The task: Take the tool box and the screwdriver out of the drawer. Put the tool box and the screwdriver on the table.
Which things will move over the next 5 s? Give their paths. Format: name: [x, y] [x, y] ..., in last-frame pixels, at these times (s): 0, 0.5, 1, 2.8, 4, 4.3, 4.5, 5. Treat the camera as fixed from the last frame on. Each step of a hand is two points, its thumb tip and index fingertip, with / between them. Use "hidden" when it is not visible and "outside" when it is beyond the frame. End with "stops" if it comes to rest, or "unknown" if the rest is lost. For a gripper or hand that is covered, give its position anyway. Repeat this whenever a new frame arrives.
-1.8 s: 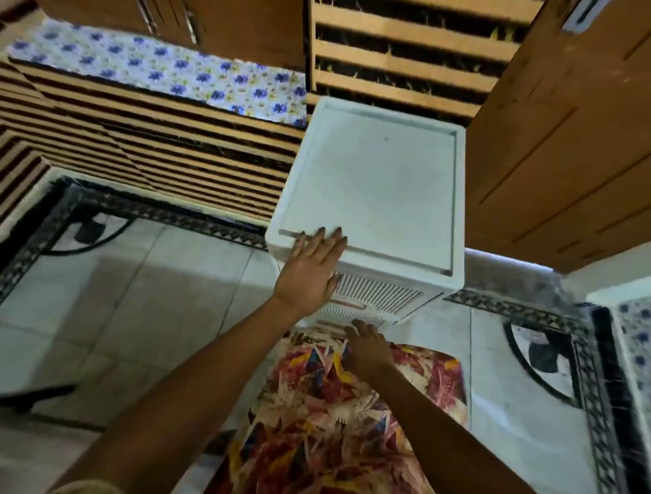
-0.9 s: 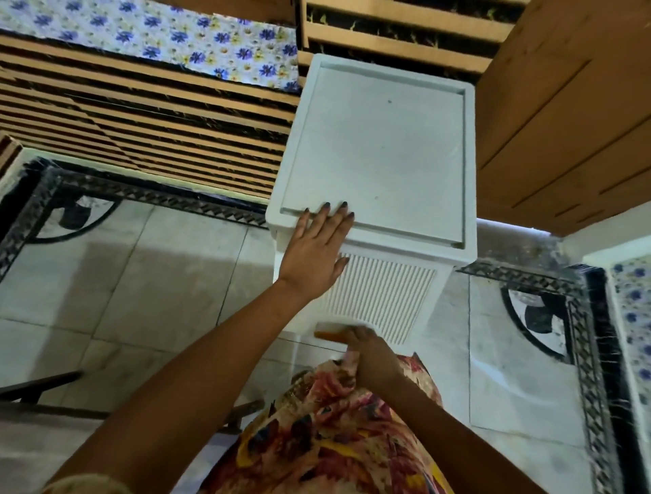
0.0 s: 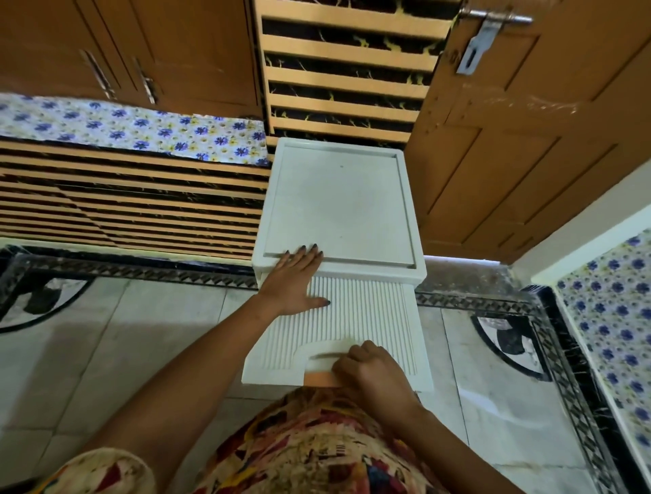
white ribbed cabinet flap door with orange handle: [341, 331] [330, 301] [330, 285] [339, 289] stops
cream plastic tool box: hidden hidden hidden [297, 294] [287, 373] [278, 458] outside outside
yellow screwdriver: hidden hidden hidden [335, 296] [335, 376] [338, 445] outside outside
left hand: [331, 298]/[321, 246] [314, 326]/[320, 249] [305, 286]/[323, 247] [294, 302]/[281, 297] [292, 406]/[281, 383] outside/[280, 479] outside outside
right hand: [338, 396]/[340, 385] [334, 320]/[341, 259] [342, 310]/[346, 270] [337, 308]/[333, 307] [341, 409]/[335, 382] [350, 477]/[338, 450] outside outside

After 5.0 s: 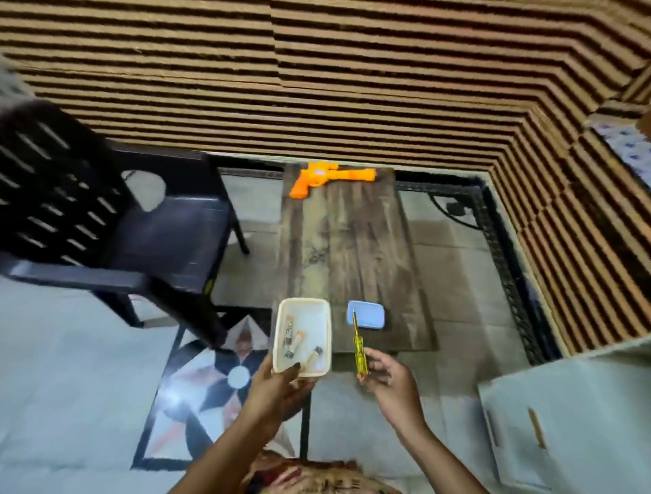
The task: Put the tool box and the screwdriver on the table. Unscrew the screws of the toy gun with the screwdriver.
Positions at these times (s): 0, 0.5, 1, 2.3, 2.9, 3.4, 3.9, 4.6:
cream plastic tool box: [302, 336] [159, 289] [181, 213] [328, 167] [332, 214] [330, 223] stops
yellow screwdriver: [359, 349] [223, 300] [232, 235] [328, 193] [332, 242] [329, 249] [325, 249] [320, 251]
left hand: [302, 367]/[301, 350] [157, 317]/[163, 300] [178, 237]/[181, 225] [317, 169]/[322, 171] [322, 213]/[327, 218] [319, 223]/[325, 224] [305, 205]/[312, 202] [306, 177]/[300, 164]
right hand: [357, 379]/[358, 350] [217, 326]/[222, 301] [227, 255]/[230, 235] [310, 199]/[323, 185] [320, 241]/[329, 243] [316, 247]/[328, 253] [315, 246]/[323, 255] [310, 251]/[317, 254]

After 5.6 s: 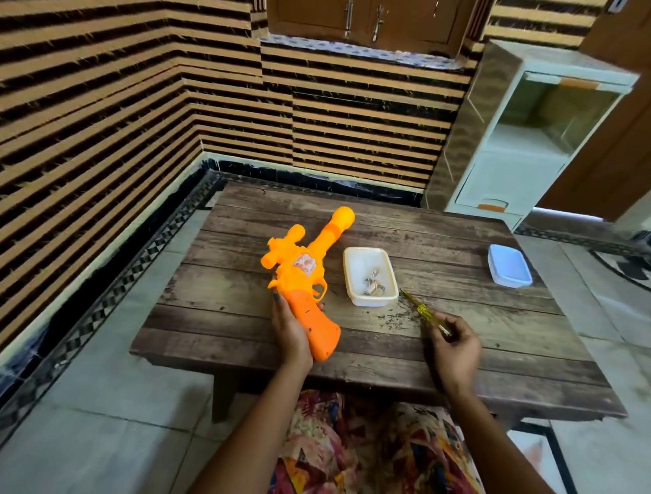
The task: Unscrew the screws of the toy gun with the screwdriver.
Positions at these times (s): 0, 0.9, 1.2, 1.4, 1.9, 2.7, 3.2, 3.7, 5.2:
yellow screwdriver: [427, 314] [351, 336] [349, 336] [347, 334] [343, 323] [338, 314] [336, 310] [326, 314] [328, 309]
left hand: [280, 291]/[292, 283] [293, 286]/[279, 269] [292, 292]/[272, 271] [293, 290]/[280, 271] [286, 294]/[272, 278] [284, 298]/[271, 285] stops
right hand: [428, 327]/[430, 314] [358, 336]/[367, 324] [358, 338]/[365, 325] [356, 337]/[363, 325] [359, 309]/[351, 293] [356, 298]/[349, 282] [353, 289]/[347, 272] [336, 294]/[329, 278] [341, 291]/[328, 277]

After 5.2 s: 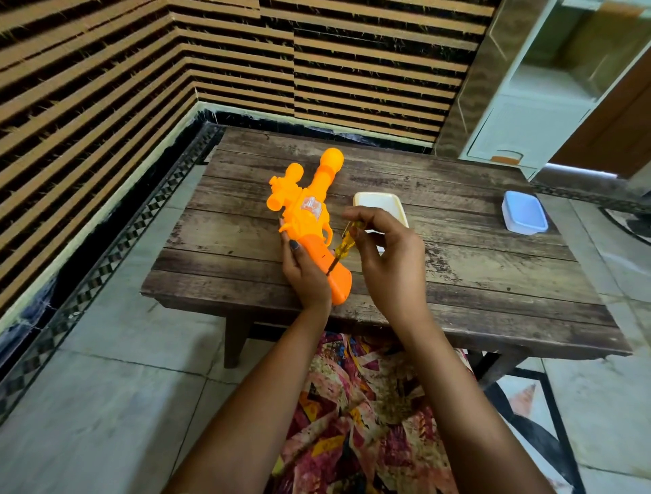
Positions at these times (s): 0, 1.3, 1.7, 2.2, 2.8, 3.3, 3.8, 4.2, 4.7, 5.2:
yellow screwdriver: [344, 244] [342, 246] [341, 244] [344, 241] [343, 248] [344, 245] [347, 245] [345, 245] [342, 246] [365, 251]
right hand: [358, 226]/[344, 212] [349, 226]/[344, 206] [349, 225]/[338, 207] [354, 227]/[340, 209] [347, 229]/[343, 214] [355, 233]/[344, 214] [357, 232]/[344, 217] [353, 227]/[342, 215] [340, 238]/[335, 223] [387, 236]/[385, 212]

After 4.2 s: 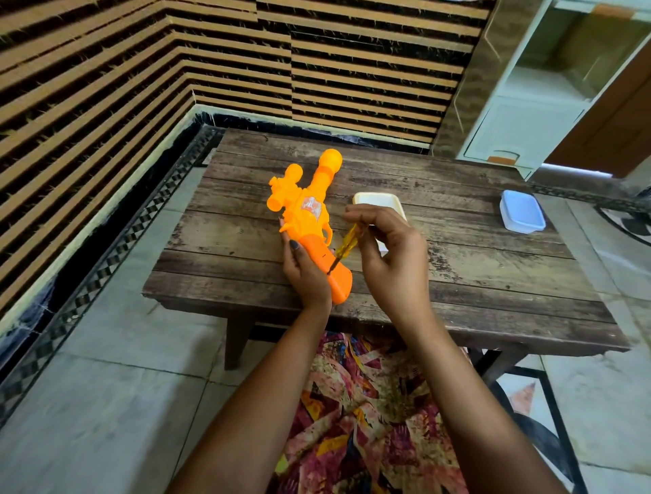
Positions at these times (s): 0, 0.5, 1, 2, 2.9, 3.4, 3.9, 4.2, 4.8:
yellow screwdriver: [347, 243] [344, 245] [367, 249] [353, 242] [348, 244] [340, 250] [344, 249] [341, 250] [344, 242]
right hand: [355, 226]/[344, 214] [342, 237]/[337, 222] [389, 235]/[386, 211] [373, 223]/[357, 206] [349, 223]/[346, 208] [343, 224]/[340, 212] [345, 228]/[347, 215] [346, 227]/[343, 217] [350, 228]/[344, 212]

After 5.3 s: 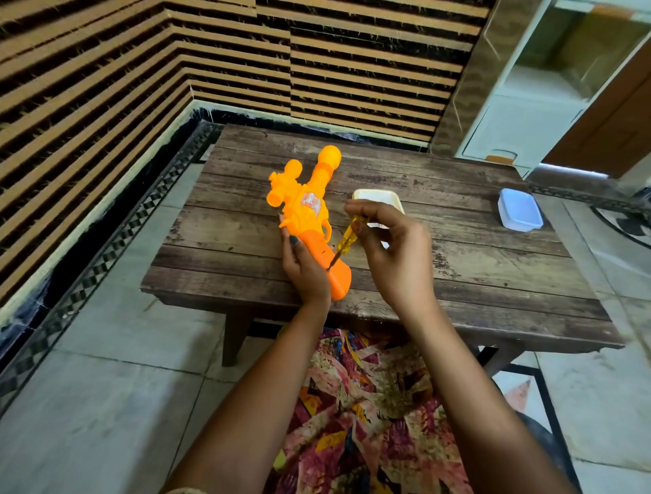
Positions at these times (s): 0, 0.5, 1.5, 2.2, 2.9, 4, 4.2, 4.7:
yellow screwdriver: [347, 238] [348, 239] [343, 242] [352, 246] [434, 263] stops
orange toy gun: [307, 207] [307, 207] [308, 208] [307, 206] [312, 204] [339, 203] stops
left hand: [292, 238]/[279, 224] [294, 239]/[278, 226] [296, 234]/[282, 222] [294, 238]/[281, 223] [303, 228]/[289, 215] [338, 231]/[313, 208] [339, 233]/[318, 207] [342, 234]/[322, 208]
right hand: [358, 221]/[346, 204] [361, 217]/[348, 205] [350, 229]/[344, 210] [362, 230]/[353, 218] [442, 277]/[446, 273] [356, 274]/[365, 264] [356, 275]/[367, 267] [357, 274]/[370, 268]

